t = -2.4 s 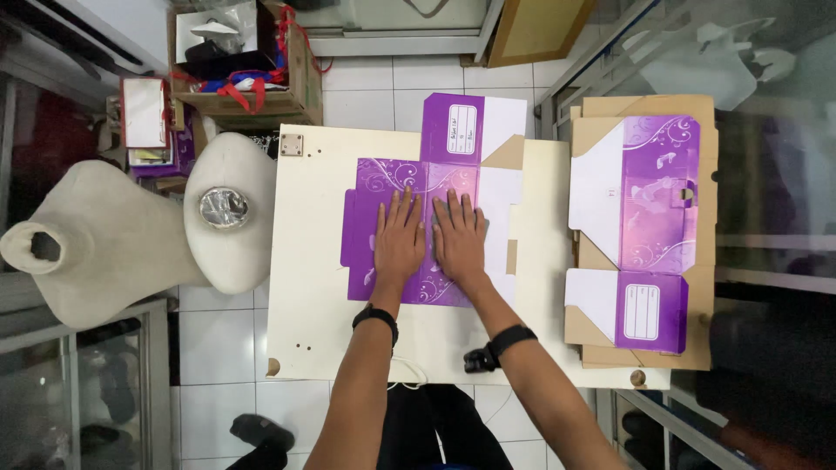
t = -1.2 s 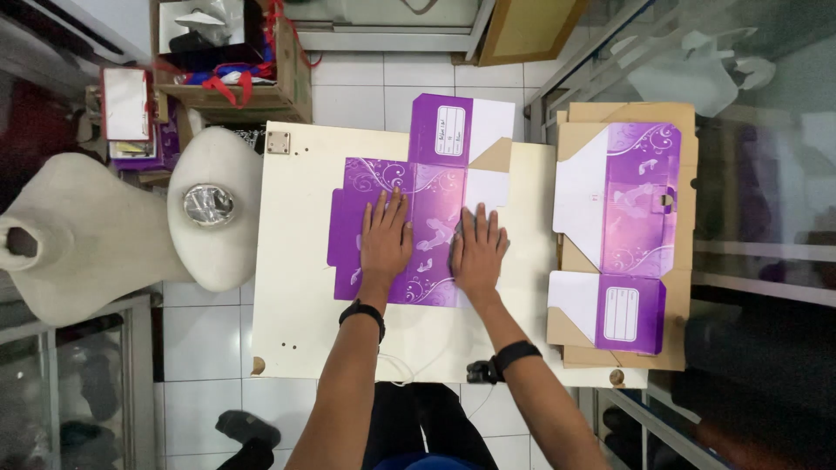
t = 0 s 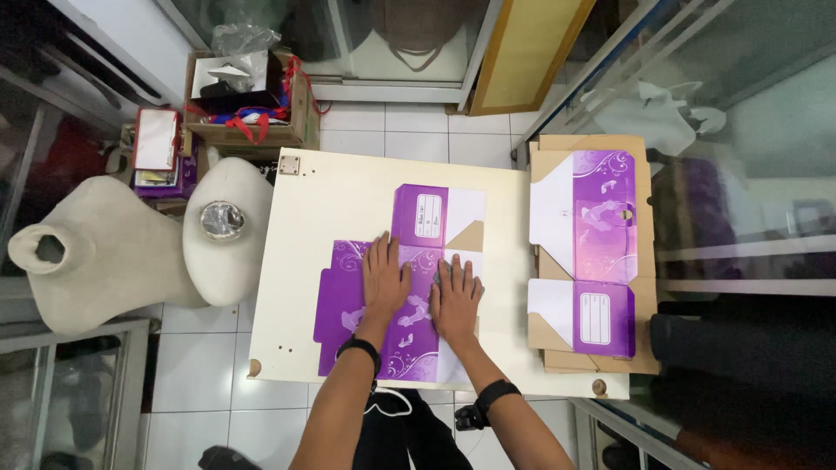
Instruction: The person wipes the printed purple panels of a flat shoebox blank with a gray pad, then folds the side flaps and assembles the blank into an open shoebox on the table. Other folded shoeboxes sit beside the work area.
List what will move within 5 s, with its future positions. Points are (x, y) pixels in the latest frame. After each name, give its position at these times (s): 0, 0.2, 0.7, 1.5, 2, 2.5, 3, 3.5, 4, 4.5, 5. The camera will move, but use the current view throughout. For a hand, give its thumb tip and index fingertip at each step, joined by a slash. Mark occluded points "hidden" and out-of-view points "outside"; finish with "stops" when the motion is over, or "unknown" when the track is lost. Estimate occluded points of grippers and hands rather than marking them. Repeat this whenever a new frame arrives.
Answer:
gray wiping pad: (451, 285) (453, 275) hidden hidden hidden (417, 194) (421, 197) (410, 243) (418, 203) (439, 271) (512, 282)
left hand: (406, 264)/(394, 237) (411, 256)/(401, 228) (412, 256)/(402, 229) (403, 252)/(394, 230) (396, 250)/(393, 228) (390, 246)/(380, 224) (374, 255)/(376, 230) (375, 256)/(375, 233) (376, 255)/(376, 232) stops
right hand: (435, 286)/(443, 260) (436, 276)/(445, 251) (455, 197)/(465, 175) (445, 200)/(452, 176) (404, 247)/(405, 220) (401, 196)/(408, 167) (405, 196)/(407, 174) (391, 242)/(396, 219) (399, 198)/(406, 175) (421, 270)/(427, 246) (481, 283)/(504, 263)

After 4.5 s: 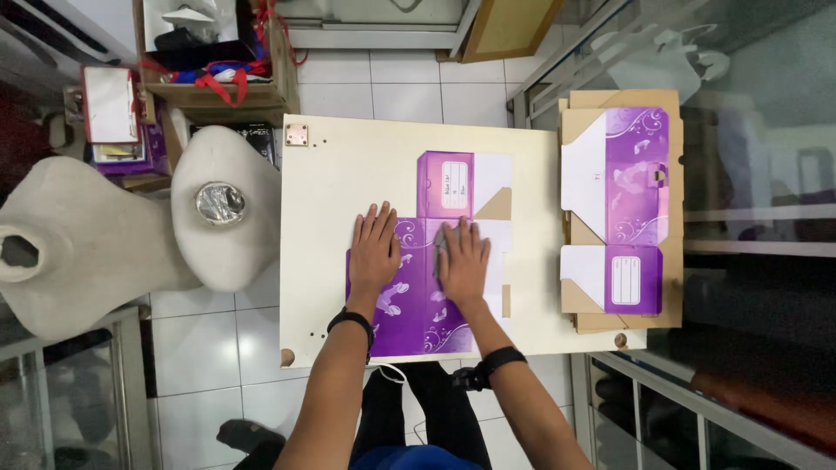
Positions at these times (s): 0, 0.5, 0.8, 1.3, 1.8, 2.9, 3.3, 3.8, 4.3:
purple and white shoebox: (432, 264) (440, 266) (420, 284) (437, 293) (430, 296) (369, 303) (366, 273) (360, 251) (362, 261)
gray wiping pad: (455, 244) (530, 251) (519, 271) stops
left hand: (394, 235)/(392, 211) (399, 235)/(395, 209) (374, 275)/(341, 249) (438, 333)/(401, 295) (476, 312)/(426, 278) (381, 306)/(360, 255) (374, 307)/(370, 252) (345, 268)/(333, 230) (354, 261)/(343, 232)
right hand: (441, 249)/(446, 222) (504, 258)/(528, 235) (472, 328)/(510, 303) (487, 320)/(511, 303) (486, 326)/(480, 299) (415, 293)/(434, 253) (385, 266)/(405, 211) (423, 295)/(423, 248) (416, 326)/(401, 265)

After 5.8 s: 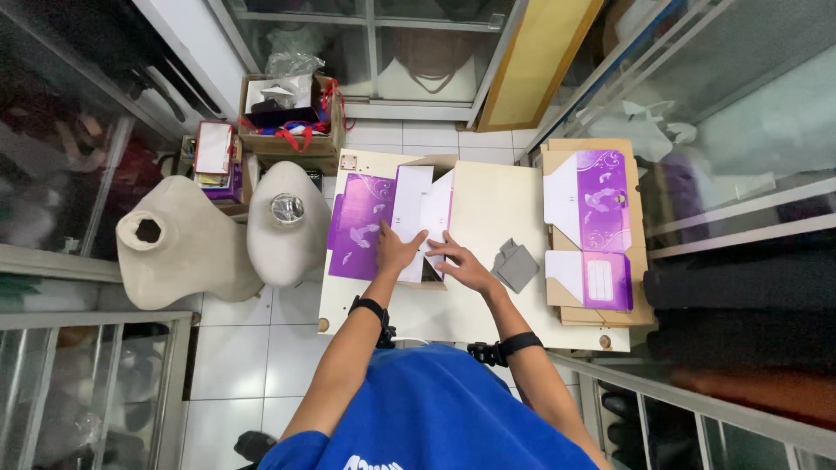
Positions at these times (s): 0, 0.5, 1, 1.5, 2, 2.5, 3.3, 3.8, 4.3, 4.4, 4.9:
left hand: (428, 233)/(379, 219) (431, 230)/(376, 218) (420, 234)/(393, 224) (426, 245)/(394, 219) (427, 245)/(398, 222) (427, 246)/(391, 224) (430, 232)/(411, 201) (434, 238)/(416, 199) (431, 229)/(409, 192) stops
right hand: (433, 268)/(425, 256) (438, 289)/(437, 279) (440, 251)/(444, 243) (443, 250)/(442, 245) (444, 250)/(441, 247) (444, 248)/(443, 244) (442, 234)/(460, 208) (451, 175)/(457, 171) (439, 193)/(458, 183) (432, 190)/(457, 178) (430, 198)/(443, 186)

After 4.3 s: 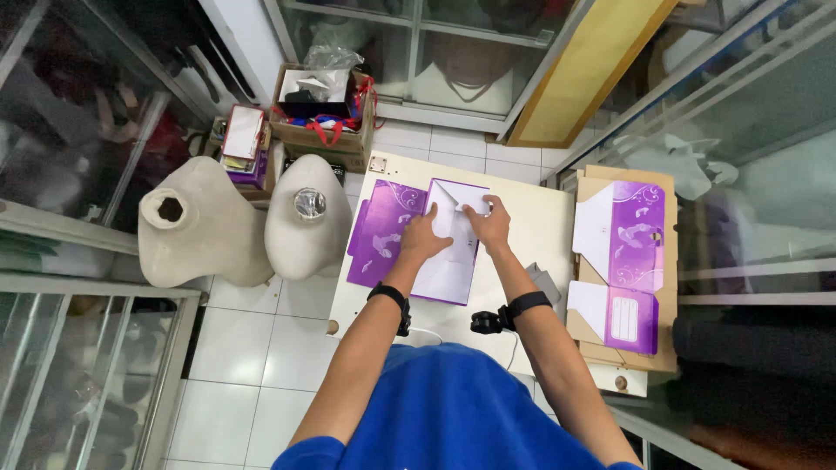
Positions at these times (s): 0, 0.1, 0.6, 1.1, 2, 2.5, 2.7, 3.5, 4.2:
purple and white shoebox: (435, 240) (434, 238) (433, 235) (433, 237) (439, 231) (443, 233) (443, 229) (490, 191) (468, 224)
left hand: (451, 243)/(433, 202) (450, 243)/(432, 202) (448, 241)/(430, 202) (451, 240)/(432, 199) (446, 265)/(416, 233) (439, 261)/(417, 234) (453, 263)/(421, 230) (478, 227)/(443, 193) (411, 228)/(388, 213)
right hand: (464, 207)/(484, 199) (457, 203)/(484, 193) (454, 211)/(469, 200) (455, 225)/(461, 206) (460, 262)/(489, 241) (474, 277)/(493, 252) (467, 271)/(483, 252) (495, 241)/(515, 209) (498, 282)/(499, 264)

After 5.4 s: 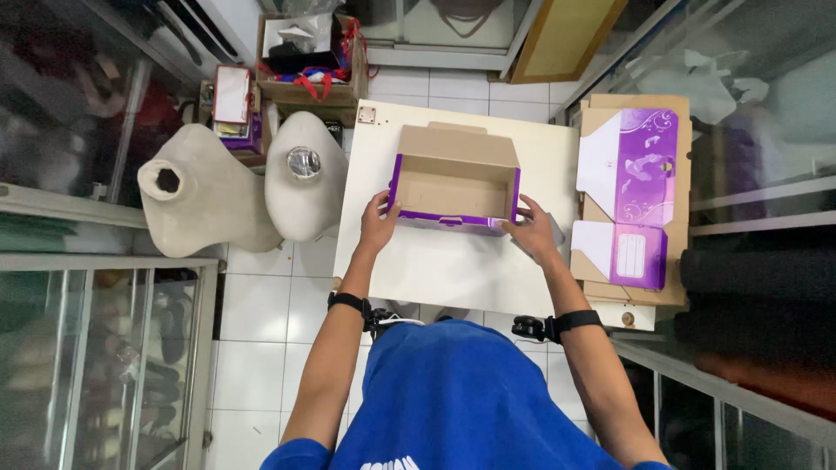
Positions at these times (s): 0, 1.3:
left hand: (400, 204)/(389, 190) (392, 196)/(376, 178)
right hand: (500, 224)/(521, 194) (500, 178)/(508, 154)

